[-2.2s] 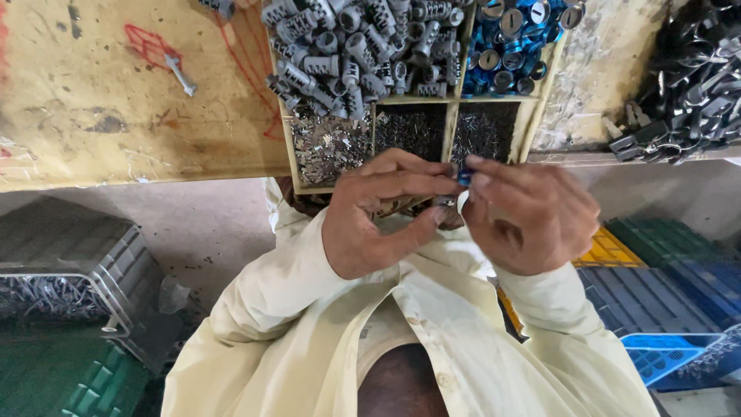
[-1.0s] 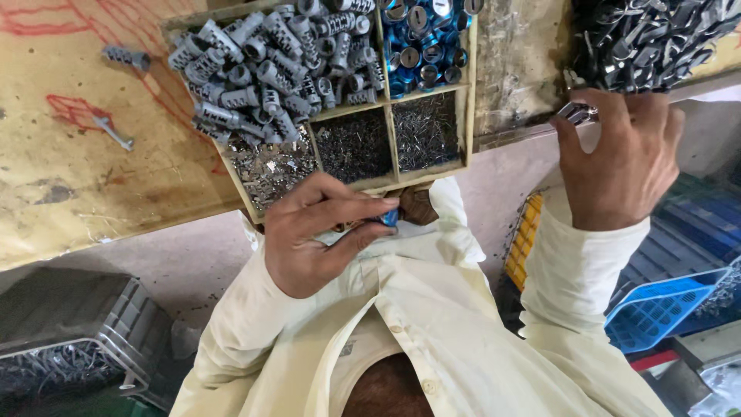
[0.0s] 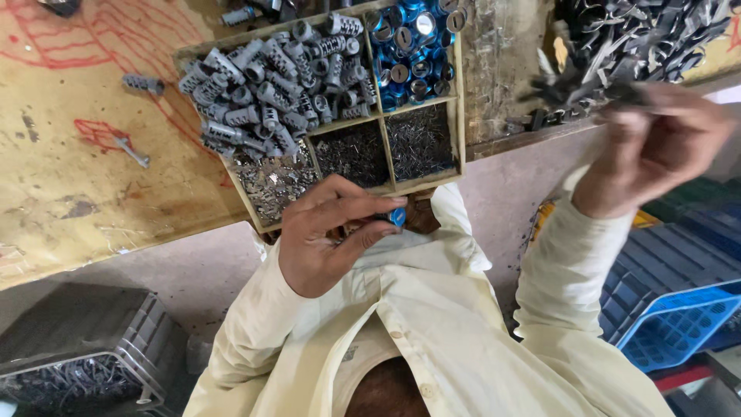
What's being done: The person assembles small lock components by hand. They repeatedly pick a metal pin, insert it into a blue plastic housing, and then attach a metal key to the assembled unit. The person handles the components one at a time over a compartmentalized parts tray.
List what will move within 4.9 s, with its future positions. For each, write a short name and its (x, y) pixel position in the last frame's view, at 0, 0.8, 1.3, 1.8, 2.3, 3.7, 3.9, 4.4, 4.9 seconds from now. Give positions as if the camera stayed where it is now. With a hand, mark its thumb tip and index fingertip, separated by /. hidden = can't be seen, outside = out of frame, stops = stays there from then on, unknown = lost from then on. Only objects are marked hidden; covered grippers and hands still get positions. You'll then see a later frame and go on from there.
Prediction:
grey lock cylinder with blue cap: (393, 217) (431, 164) (448, 129) (465, 91) stops
bunch of black-headed keys: (573, 90) (478, 132) (506, 59) stops
small metal shutter piece: hidden hidden hidden (260, 230) (297, 251) (358, 198) (353, 204) (344, 213) (361, 205)
left hand: (388, 230)/(395, 202) (442, 182)/(446, 151) (343, 237)/(330, 212) (274, 232)/(262, 225) (284, 264)/(294, 252) (340, 212)/(347, 191) (336, 221)/(341, 202) (335, 220)/(342, 209) (356, 214)/(356, 204)
right hand: (598, 96)/(621, 92) (466, 166)/(476, 151) (513, 99)/(520, 93) (350, 203)/(344, 189) (347, 201)/(344, 188) (377, 196)/(371, 194) (369, 206)/(369, 193) (370, 182)/(377, 167) (394, 166)/(391, 160)

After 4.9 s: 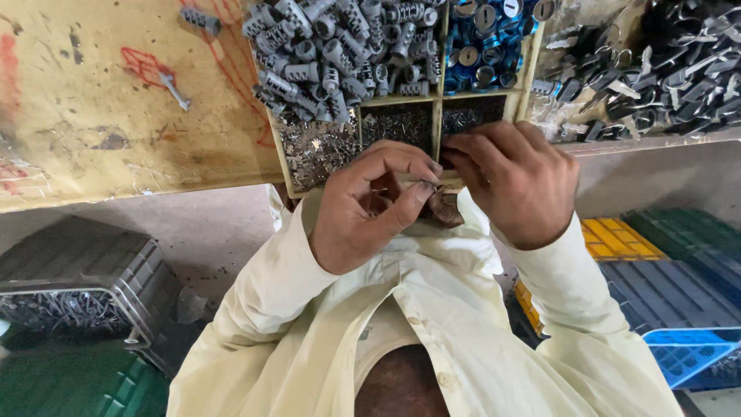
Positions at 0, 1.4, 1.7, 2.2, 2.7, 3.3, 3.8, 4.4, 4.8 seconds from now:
grey slotted lock cylinder: hidden hidden hidden hidden (447, 193) (423, 182) (414, 188) (469, 175) (452, 186)
blue lock cap: hidden hidden hidden hidden hidden hidden hidden (509, 124) (465, 176)
small metal shutter piece: (433, 185) (467, 170) (453, 183) (379, 197) (432, 197) hidden hidden hidden hidden
left hand: (426, 194)/(428, 183) (446, 175)/(466, 176) (440, 192)/(445, 195) (368, 200)/(379, 194) (410, 207)/(409, 197) (418, 194)/(400, 181) (410, 201)/(420, 177) (457, 193)/(474, 160) (443, 195)/(468, 170)
right hand: (461, 152)/(463, 145) (474, 176)/(487, 179) (460, 186)/(477, 181) (406, 196)/(399, 156) (453, 203)/(473, 184) (443, 182)/(440, 174) (450, 165)/(467, 153) (515, 127)/(528, 123) (472, 186)/(493, 171)

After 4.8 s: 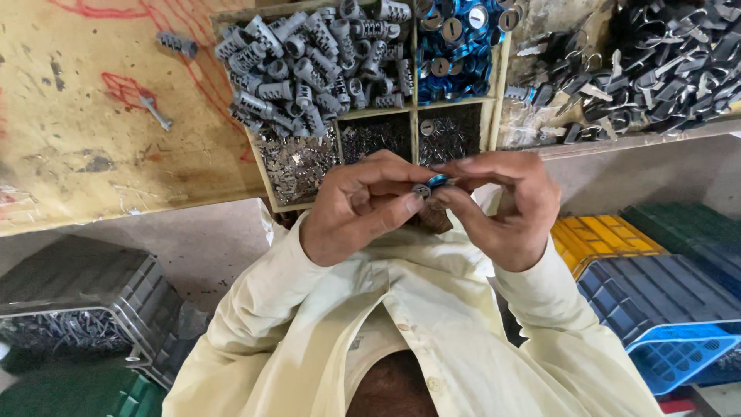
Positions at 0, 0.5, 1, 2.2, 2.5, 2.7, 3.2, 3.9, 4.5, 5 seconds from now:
bunch of black-headed keys: (558, 73) (558, 73) (565, 84) (512, 157) (590, 121) (556, 65) stops
grey slotted lock cylinder: (421, 192) (438, 238) (502, 157) (476, 178) (629, 130) (524, 102) hidden hidden hidden hidden
blue lock cap: (437, 181) (447, 241) (517, 158) (491, 178) (647, 138) (534, 89) hidden hidden hidden hidden
small metal shutter piece: hidden hidden hidden hidden hidden hidden (324, 190) (364, 195) (396, 199) (391, 203)
left hand: (413, 202)/(436, 176) (437, 261)/(449, 227) (508, 176)/(519, 142) (482, 190)/(489, 164) (445, 229)/(449, 163) (338, 196)/(329, 177) (316, 196)/(311, 185) (343, 204)/(344, 191) (383, 205)/(390, 183) (382, 212)/(387, 198)
right hand: (446, 190)/(463, 175) (456, 240)/(462, 223) (590, 102)/(611, 102) (512, 191)/(519, 185) (632, 144)/(651, 128) (536, 139)/(538, 135) (383, 171)/(386, 161) (397, 204)/(406, 194) (418, 195)/(416, 194) (440, 157)/(456, 147)

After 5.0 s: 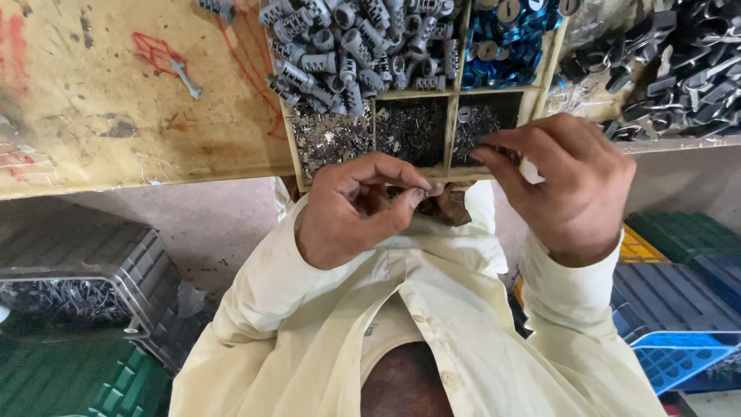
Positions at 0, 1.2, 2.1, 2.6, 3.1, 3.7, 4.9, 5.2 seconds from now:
grey slotted lock cylinder: hidden hidden hidden (430, 196) (431, 197) (459, 205) (465, 191) (467, 256)
blue lock cap: hidden hidden hidden hidden hidden hidden (474, 191) (474, 259)
small metal shutter piece: (424, 192) (476, 177) (383, 196) (417, 211) hidden hidden hidden hidden
left hand: (413, 201)/(419, 187) (461, 182)/(477, 172) (379, 209)/(383, 197) (400, 221)/(400, 200) (412, 210)/(397, 193) (448, 225)/(453, 194) (467, 206)/(485, 172) (463, 270)/(479, 247)
right hand: (477, 148)/(497, 138) (482, 188)/(501, 186) (452, 90)/(460, 66) (448, 194)/(444, 172) (448, 194)/(438, 178) (447, 211)/(479, 190) (483, 200)/(489, 186) (476, 254)/(478, 244)

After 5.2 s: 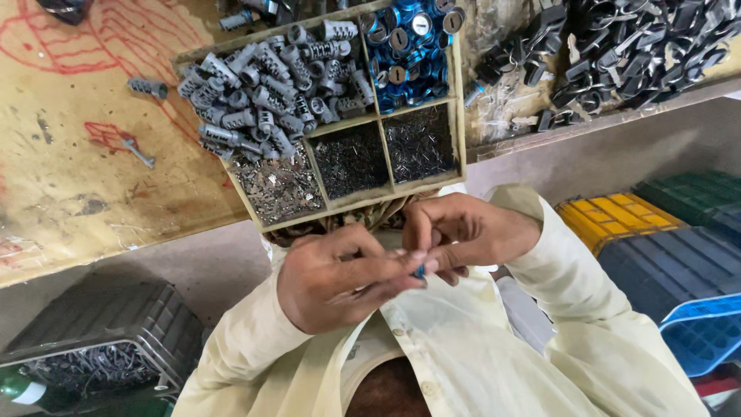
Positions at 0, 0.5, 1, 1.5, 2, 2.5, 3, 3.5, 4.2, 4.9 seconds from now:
bunch of black-headed keys: (515, 56) (519, 57) (509, 64) (518, 72) (539, 124) (439, 141) (473, 148) (512, 77) stops
grey slotted lock cylinder: (413, 270) (441, 209) (432, 191) (433, 186) (436, 201) (429, 197) (459, 210) hidden hidden hidden
blue lock cap: (420, 272) (455, 208) (446, 192) (447, 187) (450, 202) (441, 198) (468, 209) hidden hidden hidden
small metal shutter piece: hidden hidden hidden hidden hidden hidden hidden hidden (286, 216) (331, 243)
left hand: (408, 285)/(412, 262) (444, 225)/(451, 194) (437, 205)/(444, 177) (437, 201)/(446, 176) (434, 213)/(450, 187) (426, 208)/(442, 185) (453, 221)/(466, 192) (284, 214)/(273, 202) (283, 224)/(267, 219) (324, 257)/(323, 230)
right hand: (427, 266)/(428, 255) (537, 68)/(551, 59) (519, 95)/(538, 79) (534, 120)/(557, 72) (531, 200)/(559, 155) (456, 195)/(489, 167) (496, 211)/(500, 183) (449, 133)/(456, 119) (359, 185)/(346, 179) (345, 234)/(324, 238)

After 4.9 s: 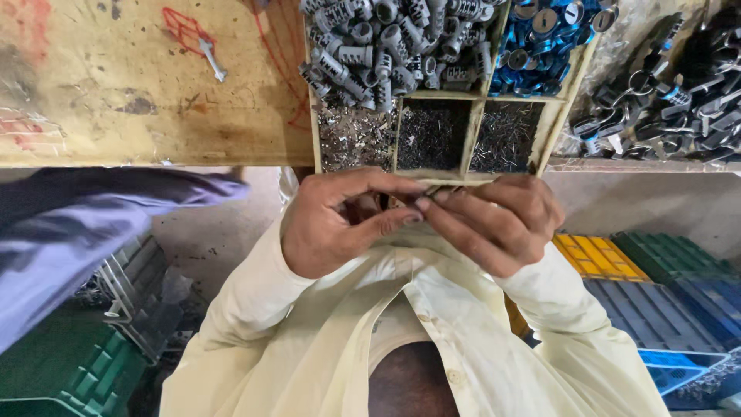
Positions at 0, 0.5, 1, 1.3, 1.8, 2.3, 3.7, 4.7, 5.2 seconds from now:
small metal shutter piece: (417, 208) (384, 192) (457, 186) (461, 192) (457, 195) (455, 201) (446, 185) (497, 190) (507, 188)
left hand: (406, 221)/(411, 194) (377, 198)/(375, 182) (441, 191)/(446, 176) (445, 195)/(455, 180) (444, 200)/(452, 185) (442, 203)/(447, 191) (440, 193)/(441, 174) (487, 202)/(490, 184) (490, 196)/(494, 189)
right hand: (428, 204)/(419, 201) (435, 142)/(436, 131) (471, 192)/(482, 181) (481, 197)/(476, 191) (474, 197)/(472, 193) (470, 203)/(465, 198) (483, 157)/(508, 151) (545, 157)/(543, 157) (525, 197)/(538, 191)

